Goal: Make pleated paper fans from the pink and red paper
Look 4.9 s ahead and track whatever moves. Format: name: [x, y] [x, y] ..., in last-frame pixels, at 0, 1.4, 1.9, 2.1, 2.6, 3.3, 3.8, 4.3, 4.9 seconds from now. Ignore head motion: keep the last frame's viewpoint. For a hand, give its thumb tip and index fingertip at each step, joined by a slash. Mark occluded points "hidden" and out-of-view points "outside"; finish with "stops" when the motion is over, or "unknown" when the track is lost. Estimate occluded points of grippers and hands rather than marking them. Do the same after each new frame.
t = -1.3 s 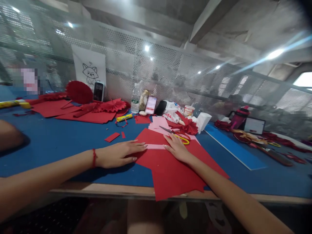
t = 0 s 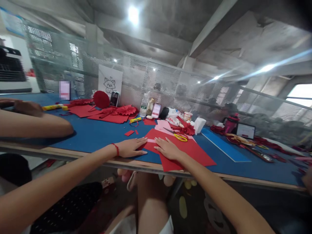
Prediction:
folded pink paper strip: [152, 141] [154, 136] [153, 139] [153, 139] [153, 140] [155, 139] [147, 138] [152, 138] [155, 129]
left hand: [146, 154]/[148, 142] [150, 135]/[153, 138] [151, 138]/[150, 142] [151, 136]/[147, 140] [151, 139]/[145, 140] [143, 151]/[153, 136] [134, 151]/[144, 139] [139, 151]/[141, 141] [152, 131]/[153, 132]
right hand: [154, 147]/[154, 140] [156, 136]/[156, 138] [157, 139]/[155, 141] [156, 137]/[156, 140] [156, 137]/[158, 138] [156, 137]/[155, 134] [147, 148]/[144, 139] [163, 145]/[163, 136] [158, 129]/[156, 129]

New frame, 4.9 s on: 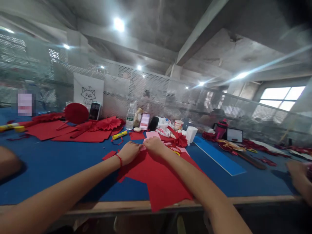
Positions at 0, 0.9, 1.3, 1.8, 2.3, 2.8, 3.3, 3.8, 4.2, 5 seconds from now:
folded pink paper strip: [143, 147] [140, 153] [144, 147] [145, 146] [146, 139] [143, 141] [143, 141] [138, 137] [132, 140] [140, 148]
left hand: [140, 150]/[141, 150] [146, 142]/[149, 145] [149, 147]/[148, 153] [148, 145]/[148, 154] [140, 139]/[135, 146] [137, 136]/[134, 144] [137, 138]/[136, 142] [138, 137]/[139, 136] [138, 137]/[140, 136] [145, 144]/[148, 147]
right hand: [146, 147]/[144, 146] [143, 144]/[145, 140] [148, 140]/[149, 143] [147, 141]/[147, 145] [154, 137]/[154, 142] [150, 138]/[149, 145] [151, 138]/[149, 146] [143, 146]/[140, 155] [138, 154]/[138, 146] [142, 151]/[139, 152]

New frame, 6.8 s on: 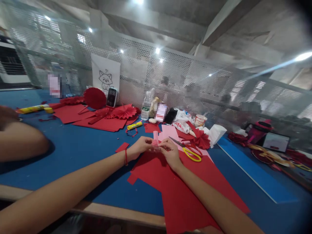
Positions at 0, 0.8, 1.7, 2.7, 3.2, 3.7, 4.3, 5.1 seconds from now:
folded pink paper strip: [156, 142] [160, 143] [161, 145] [151, 137] [153, 157] [158, 147] [155, 152] [151, 155]
left hand: [158, 149]/[157, 148] [158, 150]/[158, 154] [159, 152]/[160, 157] [156, 140]/[156, 141] [166, 156]/[159, 160] [164, 148]/[164, 154] [163, 153]/[163, 159] [164, 145]/[160, 156]
right hand: [157, 147]/[157, 147] [158, 144]/[161, 145] [161, 144]/[165, 146] [160, 147]/[162, 143] [160, 142]/[164, 147] [169, 137]/[166, 135] [166, 138]/[166, 143] [163, 140]/[162, 145]

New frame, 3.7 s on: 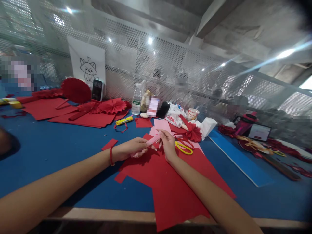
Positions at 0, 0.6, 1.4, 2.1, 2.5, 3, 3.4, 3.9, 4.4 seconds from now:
folded pink paper strip: [149, 143] [145, 149] [141, 152] [149, 146] [153, 144] [156, 139] [151, 143] [157, 137] [150, 139]
left hand: [154, 144]/[155, 150] [154, 149]/[154, 155] [154, 141]/[151, 153] [155, 146]/[153, 154] [154, 146]/[152, 156] [155, 144]/[153, 155] [154, 143]/[152, 155] [152, 139]/[151, 146] [150, 134]/[152, 142]
right hand: [160, 132]/[157, 130] [157, 133]/[158, 138] [153, 135]/[152, 140] [157, 133]/[161, 142] [166, 128]/[170, 137] [150, 137]/[148, 144] [161, 129]/[159, 138] [171, 128]/[169, 131] [147, 146]/[151, 142]

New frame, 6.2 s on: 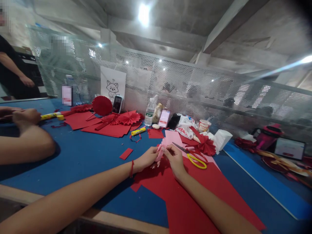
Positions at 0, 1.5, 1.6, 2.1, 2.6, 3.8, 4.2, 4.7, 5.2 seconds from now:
folded pink paper strip: [159, 153] [166, 147] stops
left hand: [168, 151]/[160, 161] [167, 150]/[163, 150] [167, 149]/[163, 152] [167, 152]/[163, 156] [168, 153]/[165, 155] [168, 150]/[166, 151] [167, 148]/[166, 147] [166, 149]/[166, 144] [167, 150]/[169, 146]
right hand: [163, 147]/[165, 152] [168, 145]/[170, 148] [169, 145]/[171, 148] [171, 144]/[174, 147] [172, 144]/[175, 147] [170, 144]/[171, 141] [170, 144]/[171, 139] stops

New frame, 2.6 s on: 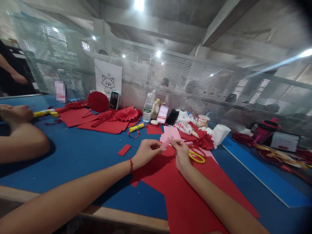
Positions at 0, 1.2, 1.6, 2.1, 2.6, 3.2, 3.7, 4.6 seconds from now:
left hand: [166, 149]/[164, 151] [166, 145]/[165, 146] [165, 144]/[164, 142] [165, 144]/[164, 140] [166, 146]/[168, 142] [165, 145]/[167, 144] [166, 142]/[164, 150] [161, 140]/[161, 153]
right hand: [170, 139]/[174, 142] [168, 140]/[170, 136] [168, 139]/[169, 135] [169, 139]/[169, 133] [169, 138]/[169, 133] [167, 139]/[167, 134] [165, 142]/[166, 136] [163, 143]/[162, 138]

